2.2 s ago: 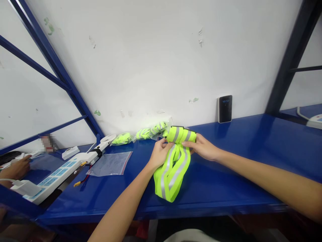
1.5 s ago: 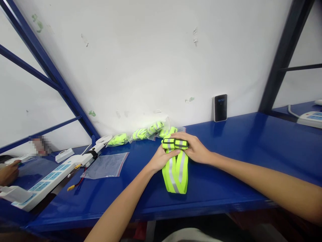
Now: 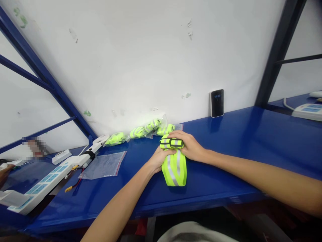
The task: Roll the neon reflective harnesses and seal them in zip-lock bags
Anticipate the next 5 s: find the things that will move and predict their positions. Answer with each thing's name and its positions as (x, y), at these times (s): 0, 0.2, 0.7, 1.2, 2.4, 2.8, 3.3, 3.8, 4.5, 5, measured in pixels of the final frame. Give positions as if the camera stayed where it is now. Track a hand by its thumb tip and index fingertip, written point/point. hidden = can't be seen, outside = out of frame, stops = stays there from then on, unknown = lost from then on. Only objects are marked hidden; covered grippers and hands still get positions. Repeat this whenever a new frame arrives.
neon yellow reflective harness: (174, 157) (173, 157) (173, 158) (175, 155) (165, 144) (168, 144) (168, 144) (171, 146) (174, 143) (178, 142)
left hand: (179, 152)/(176, 145) (178, 150)/(176, 145) (176, 150)/(174, 143) (176, 151)/(176, 148) (167, 141)/(164, 132) (173, 148)/(170, 134) (170, 147)/(167, 135) (170, 149)/(169, 136) (172, 148)/(171, 134) (179, 147)/(173, 135)
right hand: (178, 144)/(167, 138) (178, 144)/(168, 139) (173, 150)/(167, 140) (175, 151)/(167, 133) (175, 156)/(166, 154) (176, 145)/(171, 143) (175, 143)/(167, 136) (174, 142)/(170, 137) (174, 132)/(177, 136) (177, 130)/(181, 129)

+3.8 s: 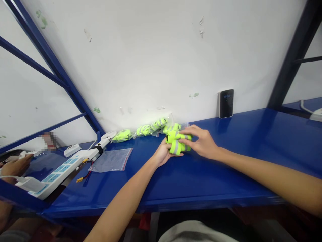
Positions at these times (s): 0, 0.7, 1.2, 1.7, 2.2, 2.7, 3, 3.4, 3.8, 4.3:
neon yellow reflective harness: (178, 144) (181, 141) (186, 141) (179, 141) (179, 142) (178, 146) (179, 146) (177, 147) (180, 141) (184, 141)
clear zip-lock bag: (111, 160) (111, 160) (111, 160) (111, 160) (111, 160) (111, 160) (111, 160) (118, 159) (145, 146) (156, 149)
left hand: (177, 147)/(176, 134) (179, 147)/(178, 132) (186, 146)/(180, 134) (182, 145)/(176, 136) (181, 143)/(175, 140) (179, 144)/(173, 144) (150, 130)/(150, 124) (122, 173)/(125, 146) (154, 161)/(158, 136) (169, 153)/(170, 131)
right hand: (181, 141)/(178, 135) (182, 131)/(184, 134) (185, 128)/(189, 128) (183, 139)/(179, 133) (180, 150)/(176, 135) (180, 153)/(176, 142) (180, 152)/(178, 141) (179, 153)/(177, 144) (181, 147)/(181, 137) (188, 147)/(182, 137)

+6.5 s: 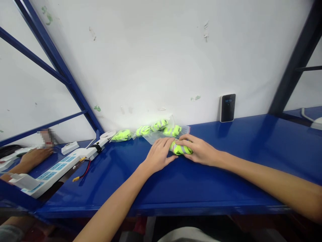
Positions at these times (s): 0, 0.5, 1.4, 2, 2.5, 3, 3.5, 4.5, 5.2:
neon yellow reflective harness: (181, 149) (179, 153) (178, 156) (175, 153) (166, 149) (159, 145) (175, 157) (170, 145) (173, 144)
clear zip-lock bag: (158, 141) (155, 149) (157, 148) (162, 150) (162, 149) (160, 146) (175, 152) (170, 149) (172, 146)
left hand: (177, 156)/(177, 140) (178, 159)/(176, 144) (177, 160)/(177, 149) (180, 161)/(178, 147) (176, 156)/(178, 148) (173, 148)/(176, 135) (164, 138)/(173, 136) (170, 155)/(170, 139) (170, 148)/(176, 143)
right hand: (185, 153)/(176, 145) (184, 158)/(174, 147) (185, 161)/(173, 151) (182, 157)/(178, 151) (184, 162)/(177, 158) (179, 168)/(169, 150) (184, 146)/(180, 145) (184, 155)/(181, 155) (181, 145)/(180, 148)

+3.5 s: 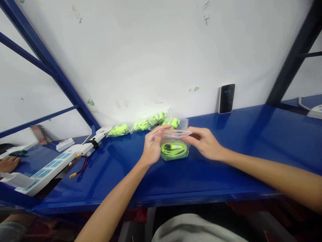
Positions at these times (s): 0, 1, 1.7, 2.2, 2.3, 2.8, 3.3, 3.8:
neon yellow reflective harness: (174, 150) (169, 138) (171, 138) (173, 139) (174, 139) (171, 137) (170, 136) (169, 136)
clear zip-lock bag: (175, 145) (168, 142) (171, 139) (173, 139) (174, 139) (171, 138) stops
left hand: (162, 131)/(172, 129) (169, 148)/(168, 133) (169, 141)/(174, 136) (168, 139)/(167, 142) (172, 141)/(172, 144) (178, 147)/(176, 148) (175, 143)/(175, 146) (176, 145)/(176, 149)
right hand: (183, 138)/(179, 137) (183, 147)/(179, 148) (180, 138)/(179, 141) (183, 137)/(183, 139) (185, 141)/(183, 141) (179, 146)/(180, 149) stops

